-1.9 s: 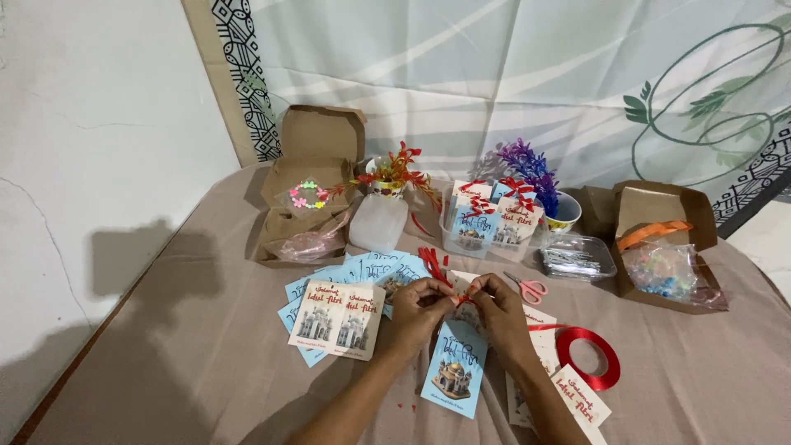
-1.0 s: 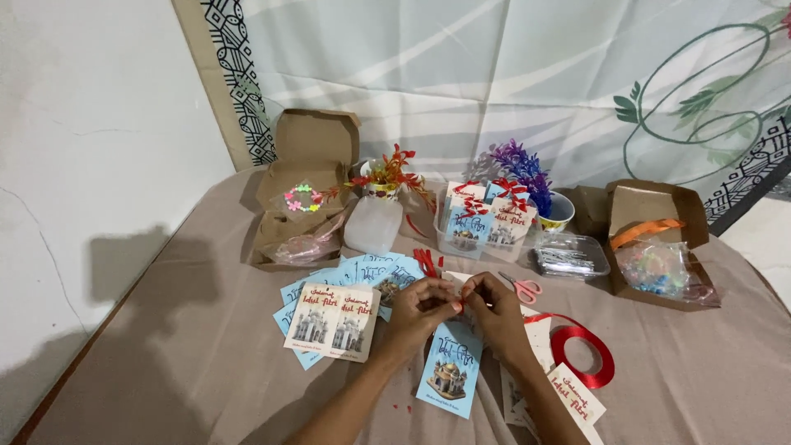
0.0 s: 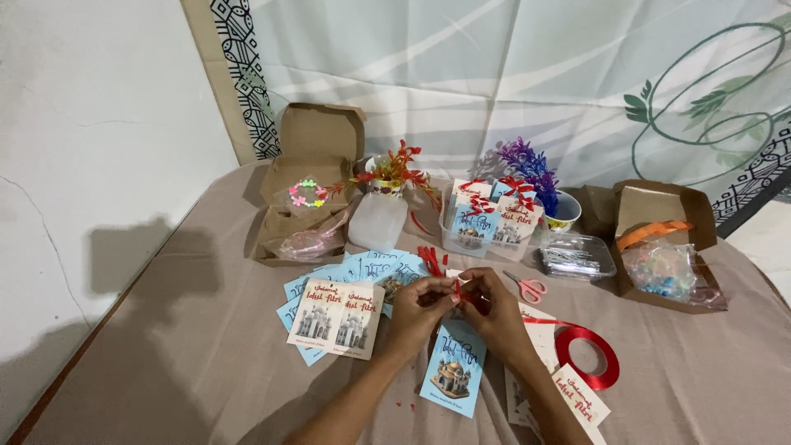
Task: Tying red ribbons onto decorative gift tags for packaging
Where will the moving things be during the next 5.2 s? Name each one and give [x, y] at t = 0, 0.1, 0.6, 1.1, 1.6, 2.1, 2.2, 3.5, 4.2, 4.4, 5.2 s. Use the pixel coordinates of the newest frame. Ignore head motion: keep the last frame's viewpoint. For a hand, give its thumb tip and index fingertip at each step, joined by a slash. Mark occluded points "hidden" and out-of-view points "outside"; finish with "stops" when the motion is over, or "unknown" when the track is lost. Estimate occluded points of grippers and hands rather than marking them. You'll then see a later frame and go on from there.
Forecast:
small pink-handled scissors: [528, 288] [528, 288] [528, 288] [528, 288] [528, 288] [528, 288] [529, 286] [540, 267] [476, 325] [476, 324] [475, 316]
right hand: [461, 307]/[461, 276] [461, 309]/[458, 279] [466, 309]/[461, 283] [466, 308]/[461, 296] [466, 307]/[459, 301] [480, 296]/[472, 286] [505, 285]/[502, 271] [537, 284]/[533, 276] [475, 330]/[463, 331] [477, 333]/[461, 327] [472, 310]/[477, 325]

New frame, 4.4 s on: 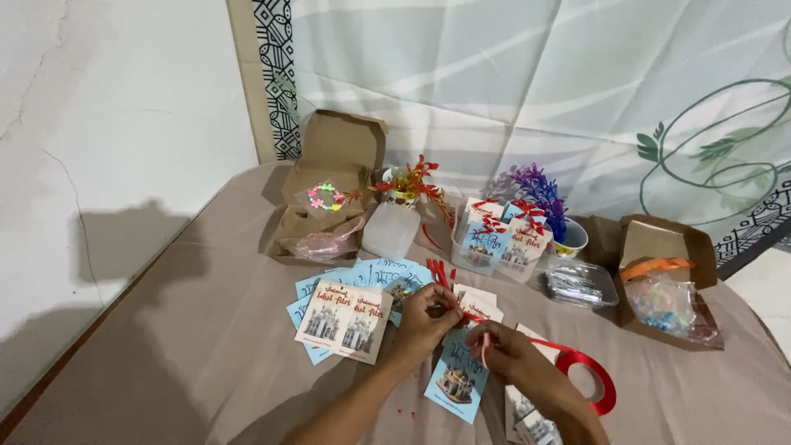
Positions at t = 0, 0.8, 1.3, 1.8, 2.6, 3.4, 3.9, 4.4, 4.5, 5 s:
small pink-handled scissors: [484, 342] [483, 334] [483, 334] [484, 335] [485, 339] [494, 341] [521, 318] [517, 310] stops
left hand: [460, 316]/[456, 305] [461, 315]/[456, 304] [462, 317]/[455, 306] [463, 317]/[454, 305] [466, 320]/[456, 310] [465, 320]/[455, 309] [462, 309]/[464, 302] [465, 318]/[463, 312] [467, 320]/[466, 313] [469, 329]/[471, 314]
right hand: [483, 351]/[468, 344] [479, 328]/[484, 344] [482, 327]/[479, 342] [483, 328]/[478, 343] [483, 331]/[474, 340] [490, 333]/[478, 343] [516, 331]/[521, 331] [475, 328]/[480, 313] [475, 330]/[482, 315] [477, 332]/[485, 321]

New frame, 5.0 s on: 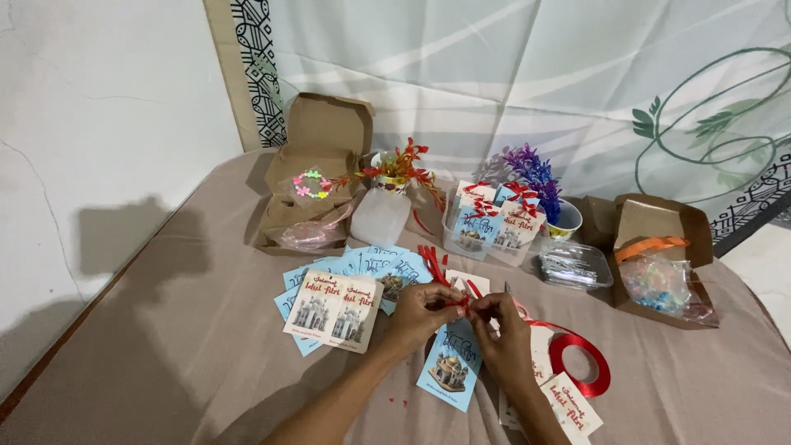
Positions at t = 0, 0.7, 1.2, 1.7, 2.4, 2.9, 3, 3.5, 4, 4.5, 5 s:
red ribbon piece: [465, 302] [463, 302] [468, 306] [466, 305] [465, 318] [470, 314] [470, 313] [466, 316] [471, 314] [471, 303] [466, 310]
right hand: [470, 318]/[478, 307] [476, 317]/[486, 303] [466, 321]/[493, 281] [466, 323]/[493, 277] [472, 314]/[465, 296] [474, 320]/[474, 309] [478, 318]/[473, 311] [481, 321]/[478, 311] [485, 317]/[481, 307] [473, 313]/[479, 286] [469, 322]/[477, 292]

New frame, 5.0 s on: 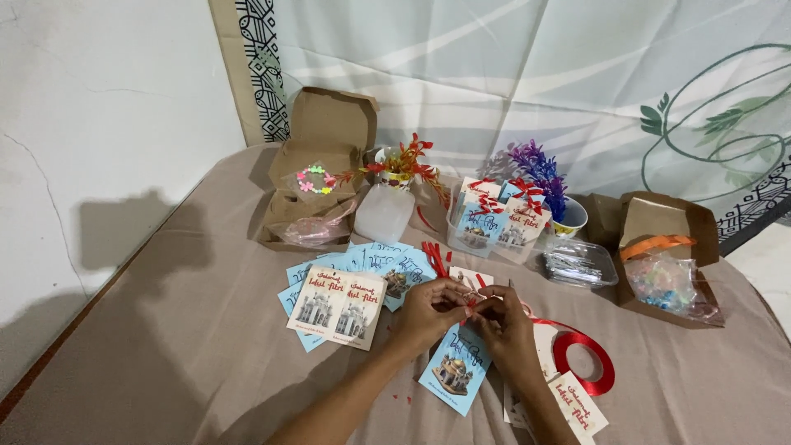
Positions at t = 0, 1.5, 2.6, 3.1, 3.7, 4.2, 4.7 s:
left hand: [468, 317]/[469, 295] [468, 313]/[467, 291] [474, 321]/[474, 298] [474, 320]/[477, 296] [472, 309]/[464, 272] [469, 315]/[472, 287] [469, 309]/[470, 298]
right hand: [473, 320]/[481, 290] [471, 329]/[482, 278] [483, 308]/[481, 311] [484, 304]/[481, 309] [483, 309]/[485, 291] [481, 314]/[484, 290] [472, 319]/[478, 306]

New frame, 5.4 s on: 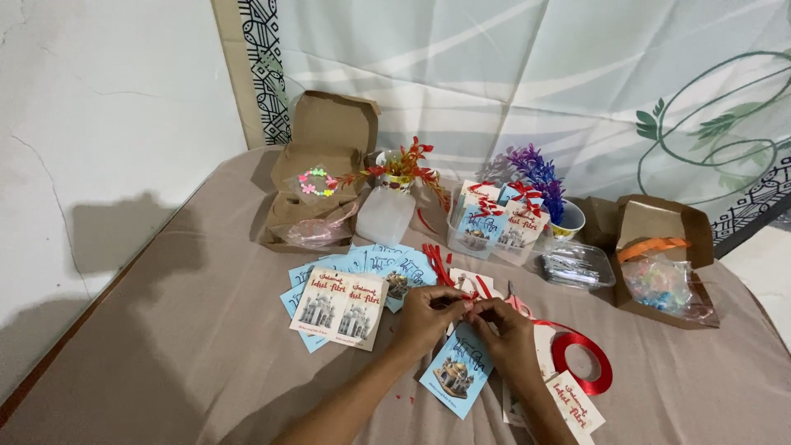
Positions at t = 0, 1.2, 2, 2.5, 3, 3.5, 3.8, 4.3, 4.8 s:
silver twist tie: hidden hidden [586, 250] [484, 313] [472, 308] [472, 304] [475, 310] stops
left hand: [468, 309]/[468, 298] [465, 309]/[470, 294] [462, 303]/[461, 295] [457, 298]/[460, 282] [462, 308]/[464, 298] [467, 310]/[466, 304] [469, 315]/[470, 306] [471, 314]/[470, 306] [466, 309]/[469, 305]
right hand: [470, 323]/[468, 313] [573, 272]/[578, 270] [593, 261]/[587, 250] [485, 317]/[482, 316] [473, 323]/[473, 319] [474, 321]/[474, 319] [476, 322]/[478, 318] [474, 322]/[475, 320] [473, 322]/[491, 301]

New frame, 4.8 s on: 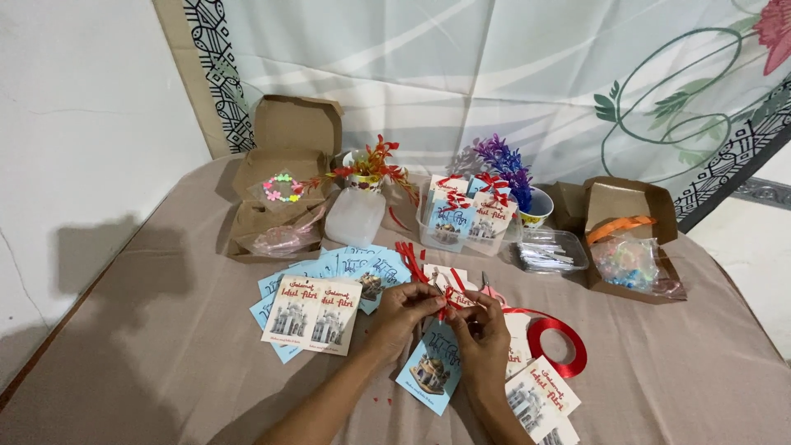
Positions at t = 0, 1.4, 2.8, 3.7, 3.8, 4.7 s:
right hand: [447, 317]/[464, 293] [457, 322]/[456, 309] stops

